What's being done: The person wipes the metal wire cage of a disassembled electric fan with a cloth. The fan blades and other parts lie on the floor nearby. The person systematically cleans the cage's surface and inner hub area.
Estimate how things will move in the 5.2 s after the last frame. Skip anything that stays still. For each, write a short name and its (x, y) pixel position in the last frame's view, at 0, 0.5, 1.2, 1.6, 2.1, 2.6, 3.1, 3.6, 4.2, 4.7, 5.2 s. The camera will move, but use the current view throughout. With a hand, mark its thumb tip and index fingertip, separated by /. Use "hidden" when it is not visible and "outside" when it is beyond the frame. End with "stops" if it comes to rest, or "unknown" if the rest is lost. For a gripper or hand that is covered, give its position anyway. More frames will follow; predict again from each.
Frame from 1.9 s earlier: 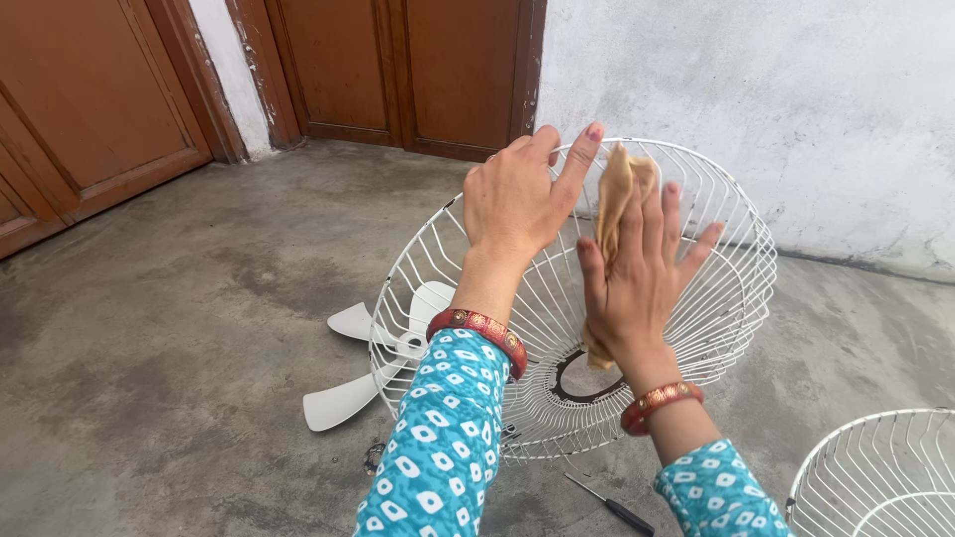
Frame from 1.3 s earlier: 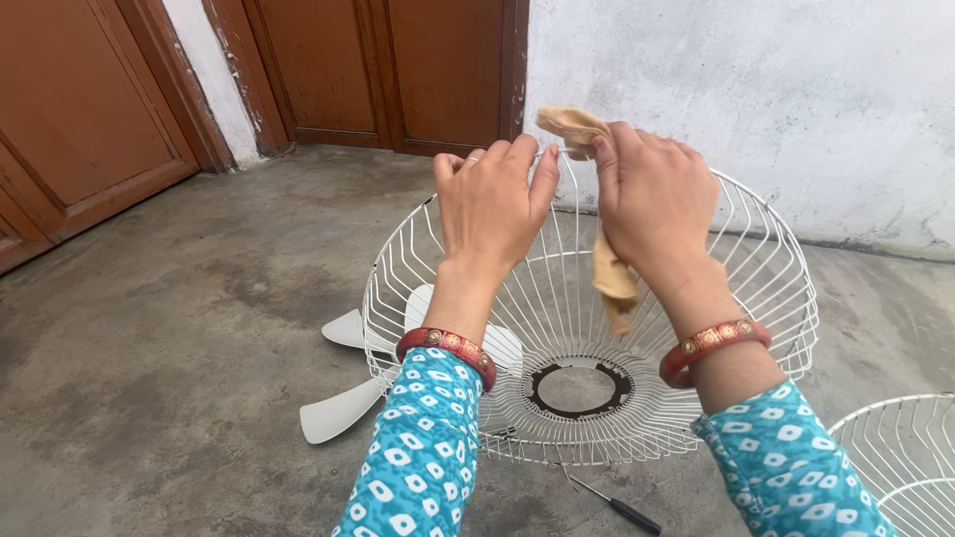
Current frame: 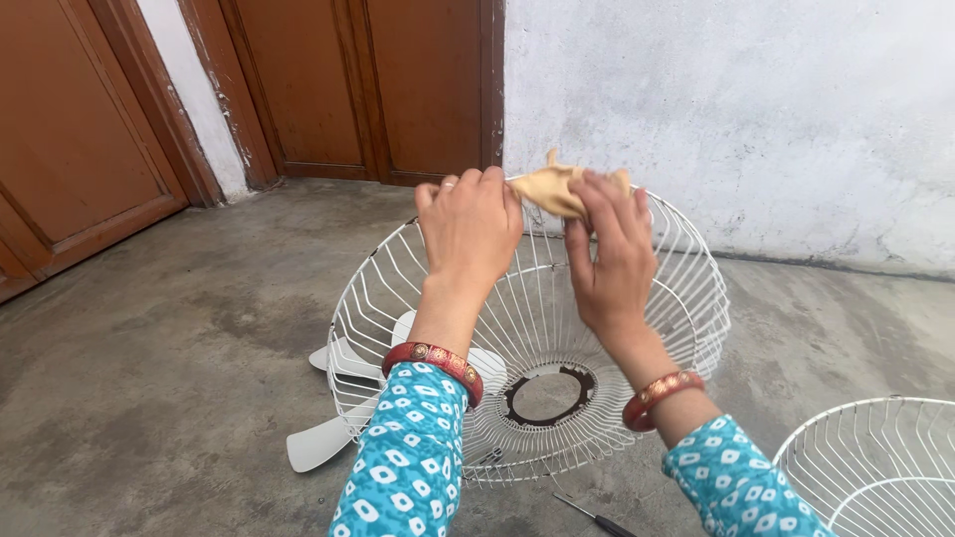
white wire fan cage: (530, 325) (504, 318) (535, 323) (610, 291) (592, 302) (580, 322) (569, 318) (551, 317) (600, 309) (559, 309) (562, 309)
tan cleaning cloth: (555, 189) (598, 326) (591, 199) (532, 183) (569, 172) (569, 176) (612, 338) (603, 352) (607, 342) (555, 288) (568, 316)
left hand: (513, 184)/(498, 190) (518, 180)/(493, 162) (550, 185)/(528, 176) (487, 217)/(478, 226) (558, 210)/(524, 247) (541, 190)/(516, 228) (522, 182)/(503, 236) (500, 165)/(506, 226) (550, 167)/(537, 199) (482, 179)/(483, 229) (482, 179)/(481, 232)
right hand: (563, 220)/(570, 180) (527, 390)/(555, 337) (593, 164)/(608, 206) (527, 163)/(554, 182) (558, 156)/(584, 171) (595, 183)/(593, 135) (580, 368)/(586, 324) (544, 195)/(545, 164) (525, 161)/(538, 139) (531, 340)/(537, 305) (505, 144)/(507, 144)

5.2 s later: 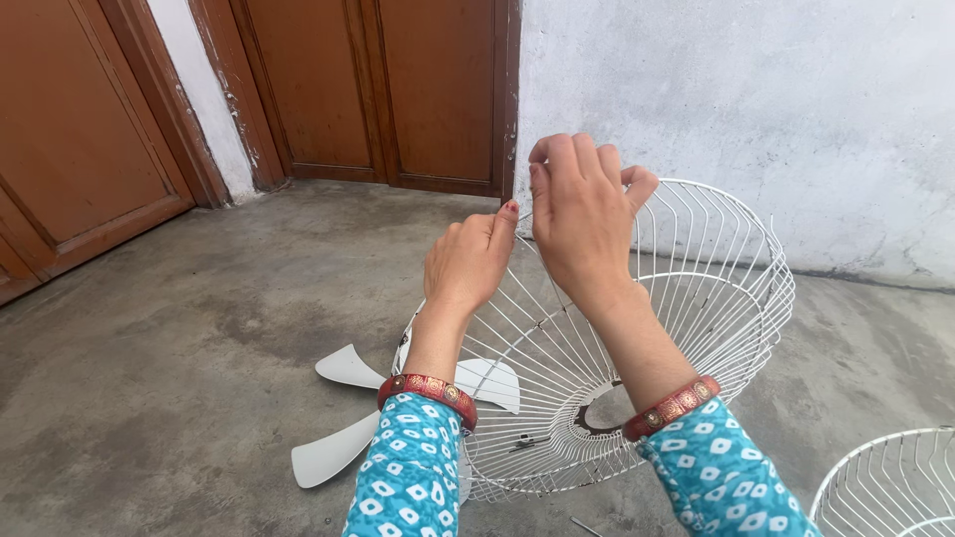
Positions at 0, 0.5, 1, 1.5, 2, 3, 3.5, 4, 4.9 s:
white wire fan cage: (591, 340) (607, 346) (619, 348) (641, 365) (620, 374) (604, 367) (544, 368) (551, 369) (571, 371)
tan cleaning cloth: (597, 346) (609, 374) (589, 261) (592, 243) (558, 262) (562, 238) (574, 357) (578, 315) (583, 327)
left hand: (510, 202)/(505, 255) (500, 215)/(492, 268) (503, 216)/(490, 272) (566, 210)/(515, 270) (535, 202)/(542, 228) (536, 219)/(532, 238) (508, 202)/(504, 213) (505, 210)/(502, 222) (548, 193)/(531, 230)
right hand: (538, 169)/(540, 169) (574, 392)/(598, 393) (592, 174)/(611, 196) (596, 171)/(612, 210) (546, 187)/(575, 209) (563, 169)/(555, 170) (570, 339)/(557, 311) (578, 261)/(585, 223) (572, 320)/(588, 310)

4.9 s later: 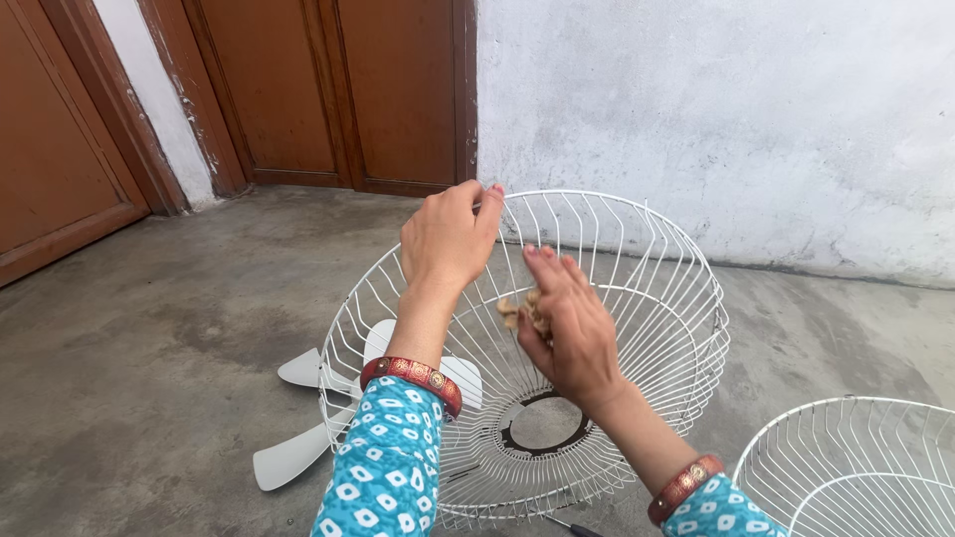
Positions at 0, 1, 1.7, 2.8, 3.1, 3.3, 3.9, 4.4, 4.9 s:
white wire fan cage: (522, 355) (514, 360) (497, 351) (502, 355) (498, 358) (496, 362) (518, 363) (523, 360) (515, 361)
tan cleaning cloth: (528, 312) (605, 237) (524, 273) (616, 259) (611, 262) (620, 259) (652, 249) (634, 254) (627, 263)
left hand: (494, 191)/(482, 226) (558, 202)/(533, 203) (527, 180)/(509, 196) (534, 197)/(509, 205) (548, 197)/(523, 210) (554, 197)/(527, 207) (561, 202)/(537, 216) (539, 205)/(526, 220) (526, 204)/(515, 219)
right hand: (519, 306)/(532, 296) (592, 216)/(597, 194) (541, 270)/(533, 262) (603, 250)/(582, 214) (592, 222)/(603, 220) (595, 217)/(610, 224) (615, 242)/(607, 233) (586, 243)/(587, 212) (583, 242)/(578, 210)

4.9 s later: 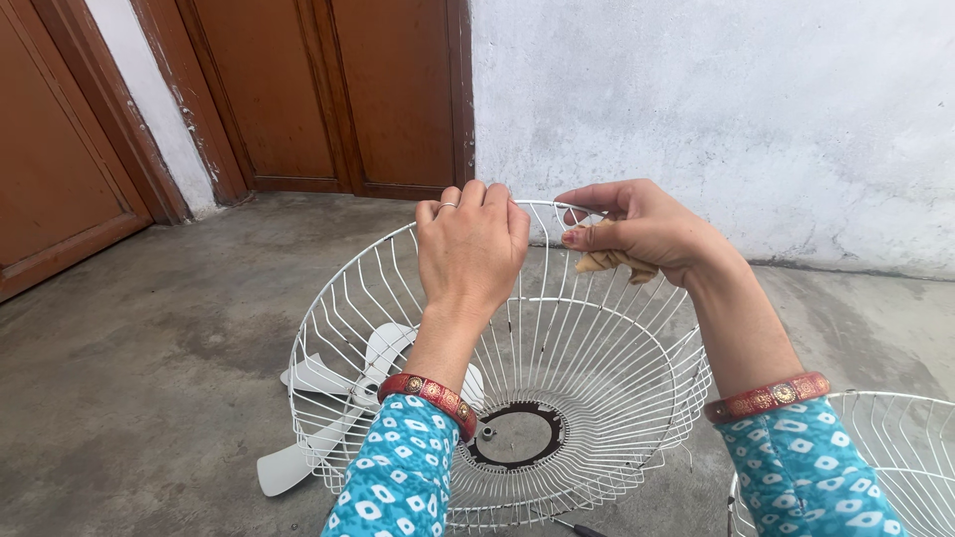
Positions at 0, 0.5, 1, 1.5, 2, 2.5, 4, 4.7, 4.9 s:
tan cleaning cloth: (615, 261) (598, 257) (595, 248) (598, 255) (592, 262) (601, 274) (582, 281) (578, 296) (565, 301)
left hand: (508, 203)/(499, 218) (498, 203)/(491, 215) (500, 202)/(492, 215) (499, 204)/(491, 215) (497, 202)/(487, 215) (499, 202)/(490, 215) (494, 203)/(484, 220) (492, 203)/(481, 219) (487, 201)/(476, 215)
right hand: (567, 240)/(565, 207) (561, 227)/(556, 201) (572, 252)/(562, 237) (549, 257)/(566, 254) (556, 271)/(560, 264) (557, 254)/(547, 252) (543, 219)/(544, 251) (542, 220)/(543, 253) (536, 216)/(542, 247)

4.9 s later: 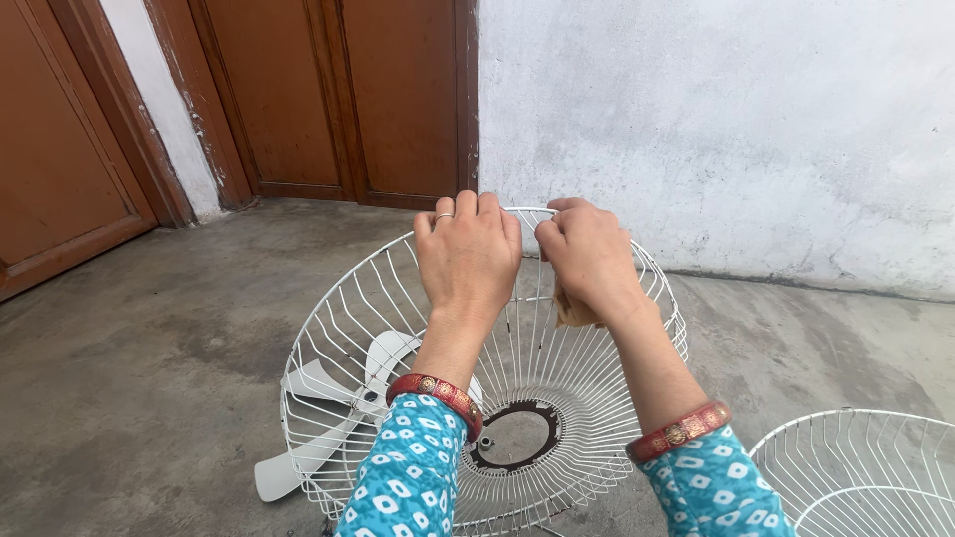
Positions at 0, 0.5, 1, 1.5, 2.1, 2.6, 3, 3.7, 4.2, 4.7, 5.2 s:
white wire fan cage: (492, 367) (486, 365) (476, 361) (498, 363) (485, 366) (491, 363) (484, 363) (497, 370) (568, 348) (553, 349) (541, 334)
tan cleaning cloth: (573, 309) (561, 313) (548, 299) (548, 185) (505, 332) (549, 193) (527, 311) (614, 213) (542, 200) (509, 186) (530, 342)
left hand: (499, 209)/(486, 223) (487, 208)/(476, 224) (462, 203)/(450, 217) (471, 212)/(470, 221) (467, 207)/(462, 218) (458, 209)/(456, 219) (450, 209)/(450, 215) (492, 217)/(472, 225) (424, 239)/(414, 257) (511, 197)/(509, 224) (493, 201)/(503, 223)
right hand: (545, 224)/(550, 255) (534, 222)/(539, 243) (533, 304)/(549, 277) (536, 184)/(550, 200) (503, 363)/(500, 312) (548, 204)/(548, 200) (513, 354)/(505, 315) (572, 225)/(603, 219) (520, 235)/(552, 207) (510, 215)/(515, 198) (527, 336)/(520, 293)

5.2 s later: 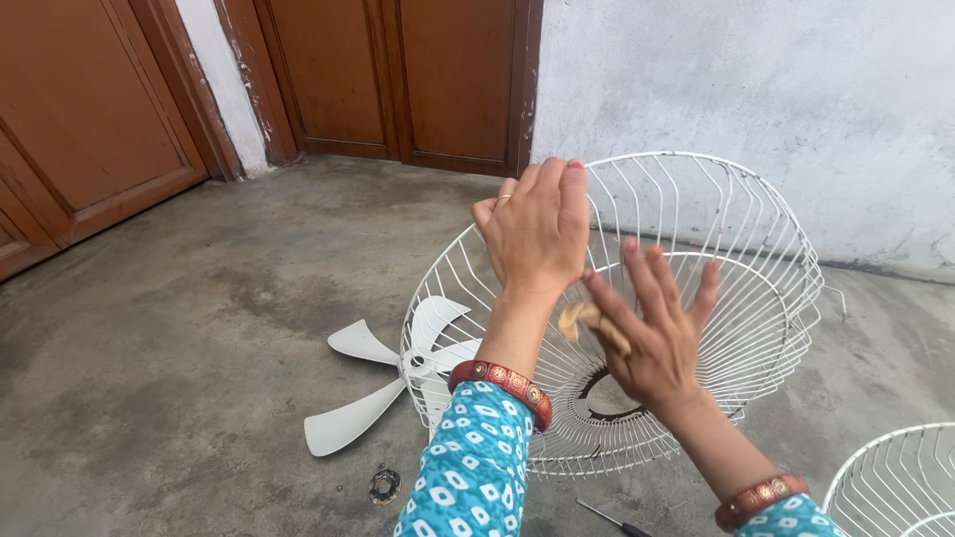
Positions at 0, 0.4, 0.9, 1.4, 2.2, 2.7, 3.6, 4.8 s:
white wire fan cage: (609, 316) (611, 310) (620, 315) (647, 327) (625, 323) (593, 315) (575, 313) (580, 318)
tan cleaning cloth: (594, 324) (603, 162) (616, 355) (656, 177) (667, 158) (636, 272) (811, 232) (687, 279)
left hand: (567, 167)/(573, 193) (579, 165)/(580, 188) (576, 155)/(581, 191) (621, 167)/(589, 198) (627, 159)/(595, 188) (564, 173)/(548, 200) (532, 179)/(518, 202) (536, 181)/(527, 205)
right hand: (591, 317)/(585, 270) (584, 159)/(581, 164) (613, 345)/(613, 295) (647, 147)/(652, 175) (662, 181)/(679, 136) (639, 337)/(635, 296) (860, 171)/(856, 171) (670, 221)/(687, 199)

